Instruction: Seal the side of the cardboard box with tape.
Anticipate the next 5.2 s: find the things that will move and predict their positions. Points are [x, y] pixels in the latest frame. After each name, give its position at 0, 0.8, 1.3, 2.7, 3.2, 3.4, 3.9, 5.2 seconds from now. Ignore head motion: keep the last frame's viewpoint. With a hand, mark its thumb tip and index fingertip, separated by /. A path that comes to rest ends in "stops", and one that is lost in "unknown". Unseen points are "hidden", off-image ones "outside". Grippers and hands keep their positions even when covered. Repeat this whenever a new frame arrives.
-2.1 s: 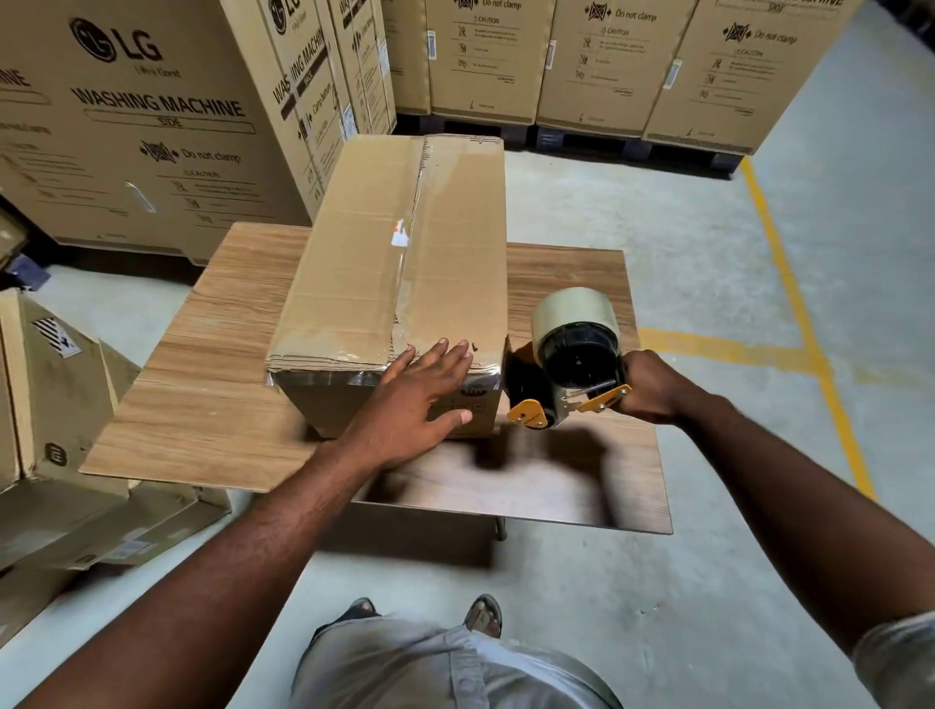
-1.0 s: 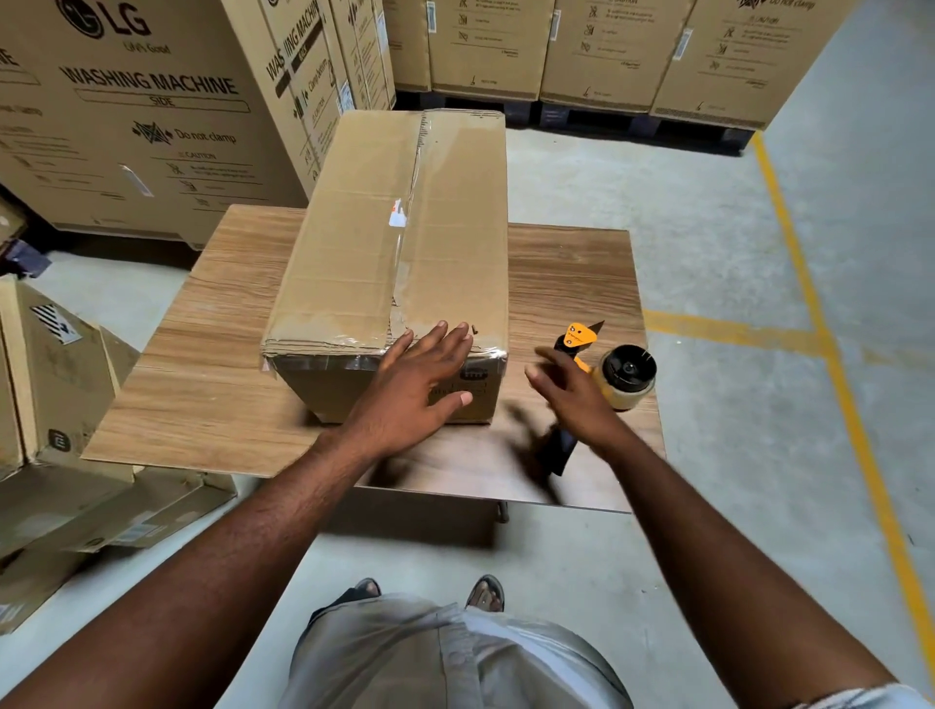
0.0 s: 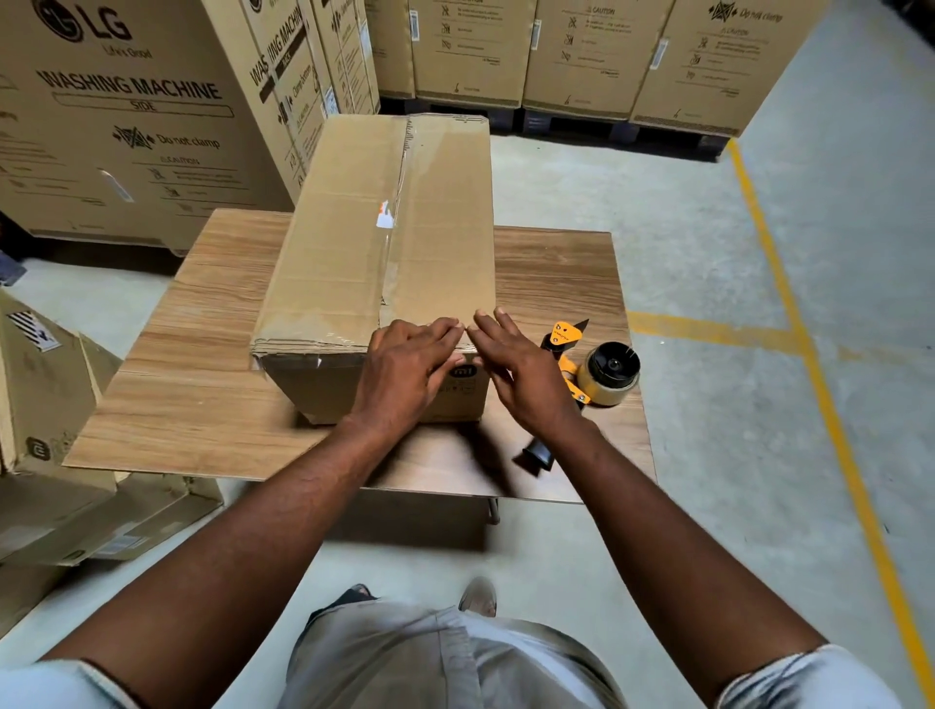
brown cardboard box: [384, 254] [384, 254] [384, 254] [384, 254] [384, 254] [384, 254] [384, 254] [323, 301]
left hand: [458, 358]/[458, 326] [403, 364]/[404, 312] [359, 357]/[362, 308] [286, 365]/[297, 312] [269, 375]/[248, 331] [303, 398]/[273, 346] [226, 362]/[238, 344] [321, 386]/[300, 338]
right hand: [482, 358]/[470, 326] [429, 357]/[438, 332] [412, 360]/[413, 337] [318, 362]/[320, 323] [274, 352]/[291, 318] [227, 348]/[281, 316] [265, 370]/[280, 320] [459, 427]/[448, 368]

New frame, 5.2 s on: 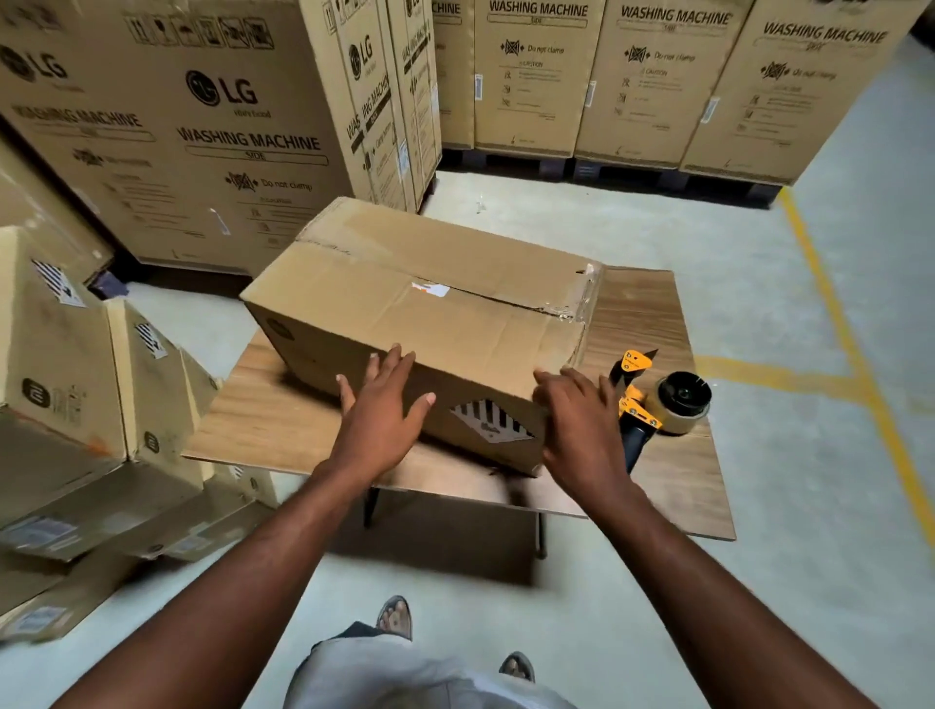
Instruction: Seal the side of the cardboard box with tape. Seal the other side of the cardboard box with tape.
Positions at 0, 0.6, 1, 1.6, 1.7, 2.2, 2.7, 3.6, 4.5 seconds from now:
brown cardboard box: [427, 319] [434, 295] [426, 281] [428, 281] [422, 278] [431, 276] [461, 294] [451, 285] [451, 285]
orange and black tape dispenser: [652, 406] [652, 406] [652, 406] [652, 406] [652, 406] [652, 406] [652, 406] [651, 405] [557, 311]
left hand: [429, 391]/[410, 349] [284, 298]/[279, 297] [304, 340]/[312, 332] [304, 263]/[306, 246] [305, 269]/[305, 252] [355, 346]/[354, 327] [432, 386]/[421, 351] [468, 394]/[443, 335] [411, 344]/[431, 343]
right hand: [548, 436]/[540, 381] [522, 338]/[558, 313] [473, 286]/[492, 278] [326, 366]/[320, 296] [342, 367]/[331, 298] [460, 381]/[433, 325] [511, 395]/[494, 365] [608, 418]/[612, 432] [537, 355]/[539, 353]

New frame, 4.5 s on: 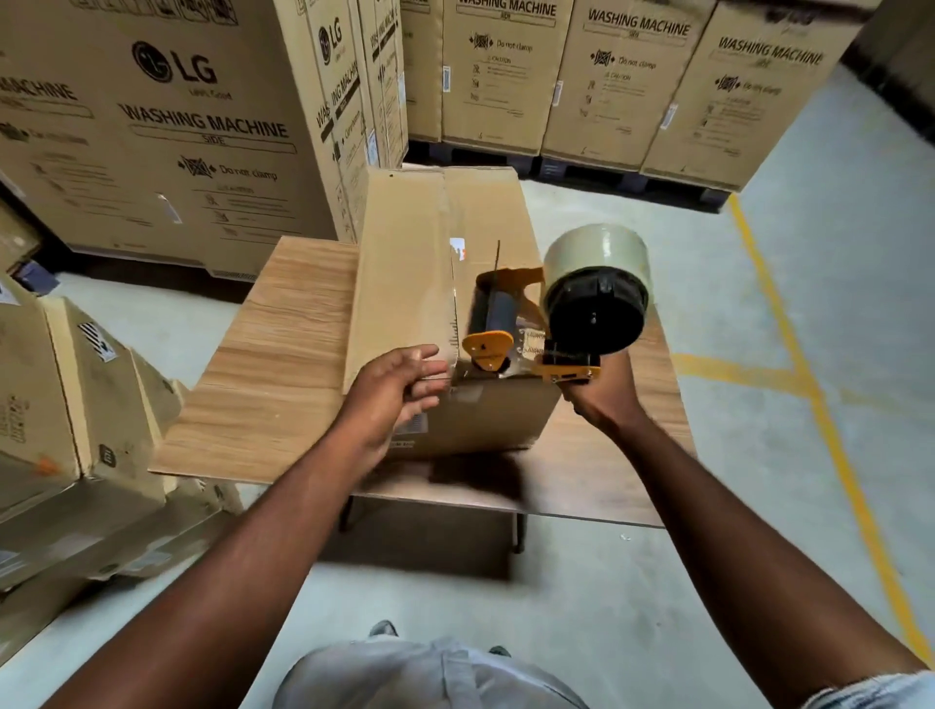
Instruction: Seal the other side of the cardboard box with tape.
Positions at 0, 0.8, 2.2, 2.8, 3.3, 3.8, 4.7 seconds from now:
orange and black tape dispenser: [562, 319] [465, 356] [435, 349] [441, 357] [543, 358] [504, 372] [609, 370]
left hand: [420, 354]/[439, 352] [390, 392]/[399, 391] [344, 381]/[352, 401] [357, 372]/[349, 362] [358, 369]/[352, 360] [439, 426]/[427, 357] [522, 439]/[521, 365]
right hand: [548, 364]/[552, 363] [482, 384]/[485, 372] [493, 367]/[507, 362] [497, 376]/[514, 370] [578, 374]/[591, 380] [547, 393]/[554, 392] [618, 403]/[605, 386]

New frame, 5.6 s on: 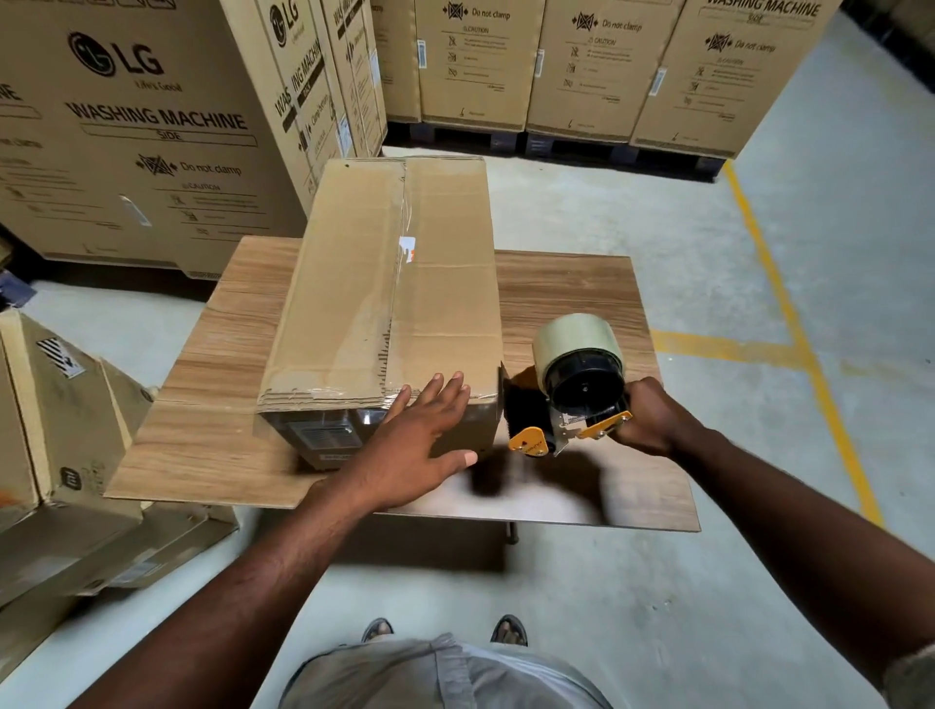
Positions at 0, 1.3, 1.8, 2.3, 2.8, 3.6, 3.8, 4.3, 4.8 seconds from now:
orange and black tape dispenser: [570, 395] [588, 410] stops
left hand: [472, 452]/[471, 381] [471, 458]/[469, 379] [464, 433]/[468, 381] [471, 399]/[464, 381] [458, 414]/[459, 381] [409, 409]/[400, 341] [396, 416]/[397, 343] [346, 417]/[339, 346] [322, 405]/[326, 349]
right hand: [605, 423]/[619, 430] [500, 405]/[502, 377] [471, 416]/[510, 376] [495, 391]/[482, 373] [471, 406]/[470, 375] [426, 405]/[434, 374] [435, 417]/[431, 376] [387, 410]/[407, 359] [343, 406]/[365, 354]

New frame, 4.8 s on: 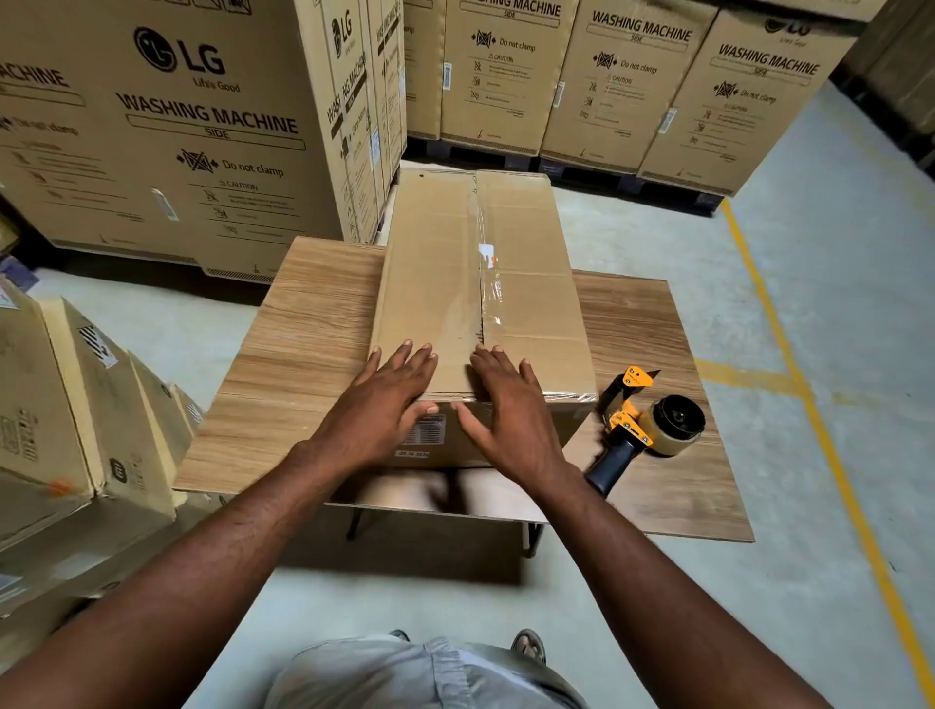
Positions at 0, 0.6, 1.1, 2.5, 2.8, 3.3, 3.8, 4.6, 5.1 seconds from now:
left hand: [431, 402]/[436, 348] [412, 417]/[417, 351] [380, 411]/[362, 358] [392, 398]/[368, 346] [467, 393]/[476, 353] [478, 312]/[486, 299] [473, 248]/[487, 238] [487, 235]/[483, 221] [484, 245]/[490, 225]
right hand: [458, 403]/[475, 355] [440, 412]/[452, 366] [407, 407]/[421, 362] [429, 398]/[430, 361] [478, 388]/[481, 352] [485, 279]/[479, 297] [490, 250]/[486, 235] [466, 187]/[488, 168] [423, 181]/[439, 164]

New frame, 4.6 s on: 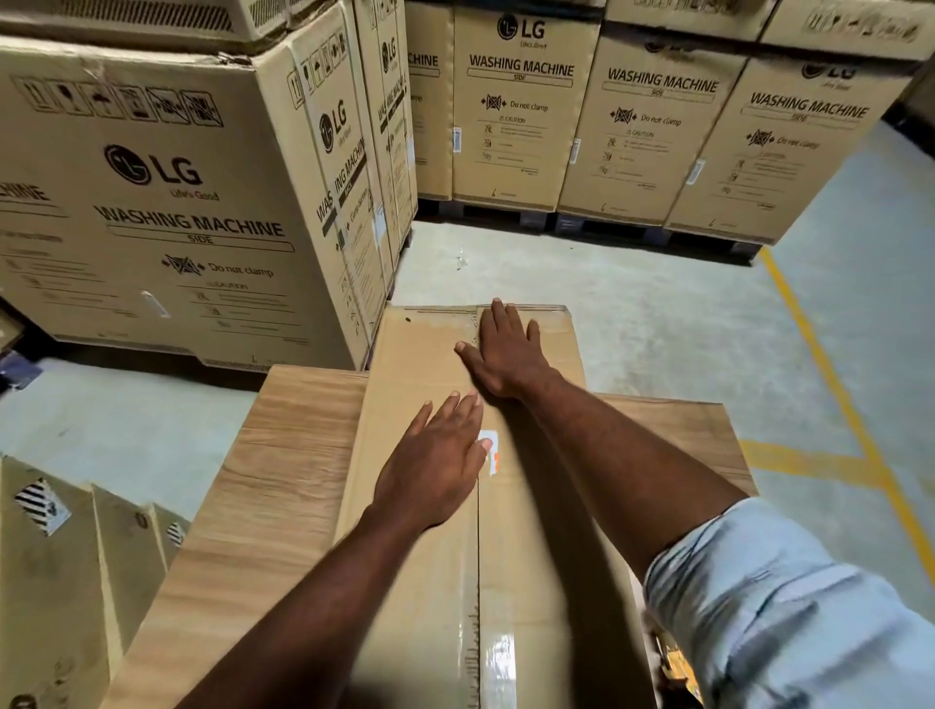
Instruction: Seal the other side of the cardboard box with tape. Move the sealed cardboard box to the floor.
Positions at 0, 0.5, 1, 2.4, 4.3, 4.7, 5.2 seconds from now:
brown cardboard box: [479, 497] [479, 497] [479, 497] [485, 637] [582, 591] outside outside
left hand: [484, 437]/[482, 397] [481, 445]/[491, 404] [480, 440]/[481, 401] outside [467, 542]/[464, 522] outside outside
right hand: [461, 341]/[490, 308] [406, 337]/[428, 306] [510, 338]/[536, 308] [609, 704]/[668, 676] [796, 583]/[802, 620] outside outside

